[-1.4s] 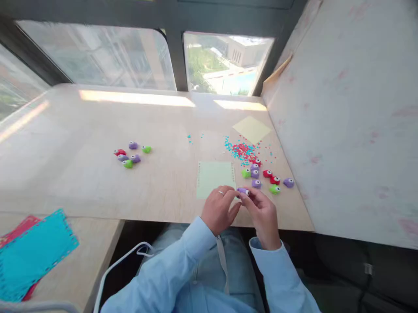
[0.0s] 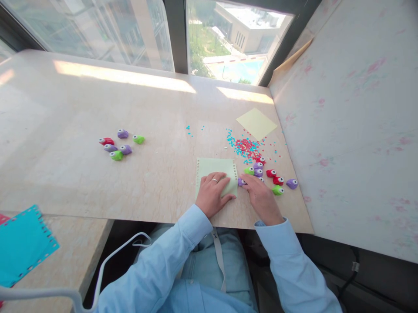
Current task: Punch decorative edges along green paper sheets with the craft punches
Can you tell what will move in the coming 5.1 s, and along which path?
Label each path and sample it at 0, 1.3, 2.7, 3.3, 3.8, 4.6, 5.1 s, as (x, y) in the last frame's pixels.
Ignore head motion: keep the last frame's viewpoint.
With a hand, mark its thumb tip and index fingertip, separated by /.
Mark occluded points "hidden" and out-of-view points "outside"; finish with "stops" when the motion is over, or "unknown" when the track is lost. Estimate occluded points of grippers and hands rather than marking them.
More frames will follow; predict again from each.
right hand: (248, 184)/(238, 176) (247, 186)/(236, 178) (242, 187)/(238, 181) (241, 186)/(237, 181) (241, 183)/(241, 178) (240, 176)/(248, 184) (234, 177)/(246, 180)

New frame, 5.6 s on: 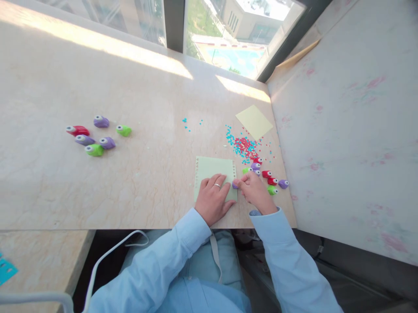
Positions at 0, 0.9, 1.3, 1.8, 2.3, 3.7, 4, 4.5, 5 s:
purple craft punch: (241, 184) (250, 182) stops
green craft punch: (95, 150) (95, 150) (95, 150) (95, 151) (109, 155) (165, 176) stops
left hand: (235, 202)/(231, 187) (237, 203)/(233, 192) (163, 186)/(162, 178) (104, 160)/(88, 146) (108, 161)/(104, 150) (165, 182)/(165, 175) stops

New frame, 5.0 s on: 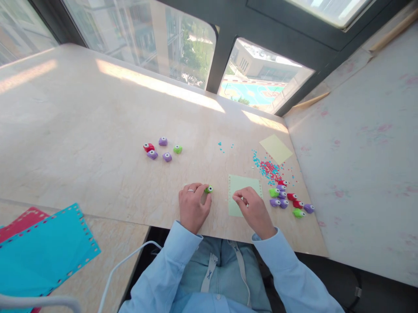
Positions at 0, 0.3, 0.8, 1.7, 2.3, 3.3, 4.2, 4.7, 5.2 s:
green craft punch: (208, 190) (207, 190) (206, 190) (231, 198) (233, 199) (237, 200) stops
left hand: (208, 193)/(209, 187) (208, 194)/(209, 188) (208, 195)/(210, 189) (224, 202)/(224, 195) (225, 201)/(224, 195) (225, 200)/(230, 196) (228, 201)/(230, 195) (228, 202)/(230, 193) (227, 203)/(231, 196)
right hand: (236, 196)/(234, 199) (228, 200)/(225, 203) (236, 195)/(235, 199) (268, 212)/(268, 202) (273, 206)/(264, 200) (267, 204)/(261, 202) (264, 202)/(258, 201) (265, 200)/(259, 198) (263, 199)/(258, 197)

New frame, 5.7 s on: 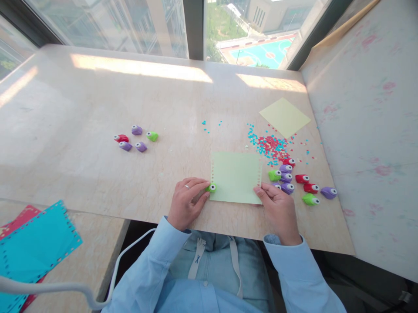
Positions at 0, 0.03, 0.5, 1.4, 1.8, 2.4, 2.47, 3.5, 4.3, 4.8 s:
light green paper sheet: (236, 177) (236, 177) (236, 177) (236, 178) (235, 177) (235, 178) (235, 178) (237, 178) (238, 179) (239, 190)
green craft punch: (212, 188) (212, 188) (211, 188) (211, 188) (211, 190) (212, 190) (212, 190) (212, 188) (197, 183) (191, 178)
left hand: (207, 192)/(212, 184) (207, 192)/(212, 185) (208, 192)/(211, 186) (206, 188)/(202, 182) (215, 178)/(195, 193) (216, 182)/(198, 193) (216, 183)/(198, 193) (216, 181)/(206, 195) (206, 184)/(195, 177) (199, 181)/(192, 176)
right hand: (255, 187)/(252, 184) (255, 187)/(252, 184) (255, 186)/(252, 184) (254, 187)/(252, 183) (254, 187)/(251, 183) (254, 187)/(251, 183) (254, 187)/(251, 184) (255, 189)/(250, 184) (257, 190)/(253, 182) (271, 213)/(265, 203)

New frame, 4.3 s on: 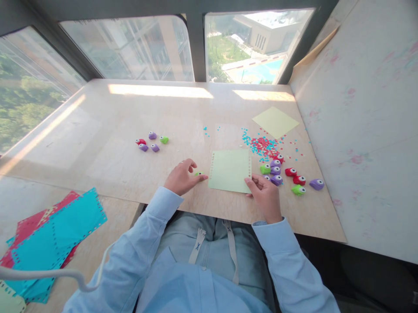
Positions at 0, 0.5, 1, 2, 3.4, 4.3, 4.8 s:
green craft punch: (197, 175) (191, 167) (236, 192) (254, 187) (252, 181) stops
left hand: (205, 175)/(196, 171) (197, 169)/(193, 167) (236, 198)/(237, 189) (241, 190)/(240, 182) (239, 186)/(240, 180) stops
right hand: (246, 178)/(246, 176) (254, 192)/(252, 187) (238, 199)/(237, 188) (255, 189)/(251, 183) (256, 184)/(250, 176) stops

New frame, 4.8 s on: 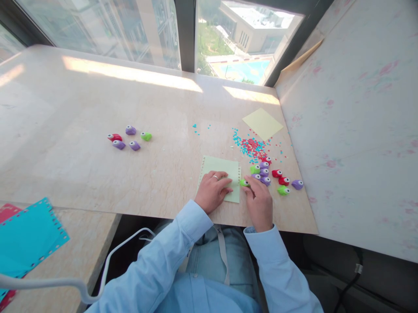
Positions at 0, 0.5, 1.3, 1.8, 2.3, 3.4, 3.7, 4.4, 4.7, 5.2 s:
green craft punch: (244, 183) (243, 183) (240, 184) (239, 191) (239, 187) (239, 189) (238, 190) (238, 189) (239, 190) (247, 189)
right hand: (248, 186)/(242, 177) (247, 187)/(242, 178) (241, 187)/(239, 179) (242, 194)/(238, 186) (242, 189)/(238, 184) (241, 181)/(243, 186) (237, 182)/(246, 189) (238, 183)/(246, 187) (239, 182)/(247, 190) (246, 190)/(248, 184)

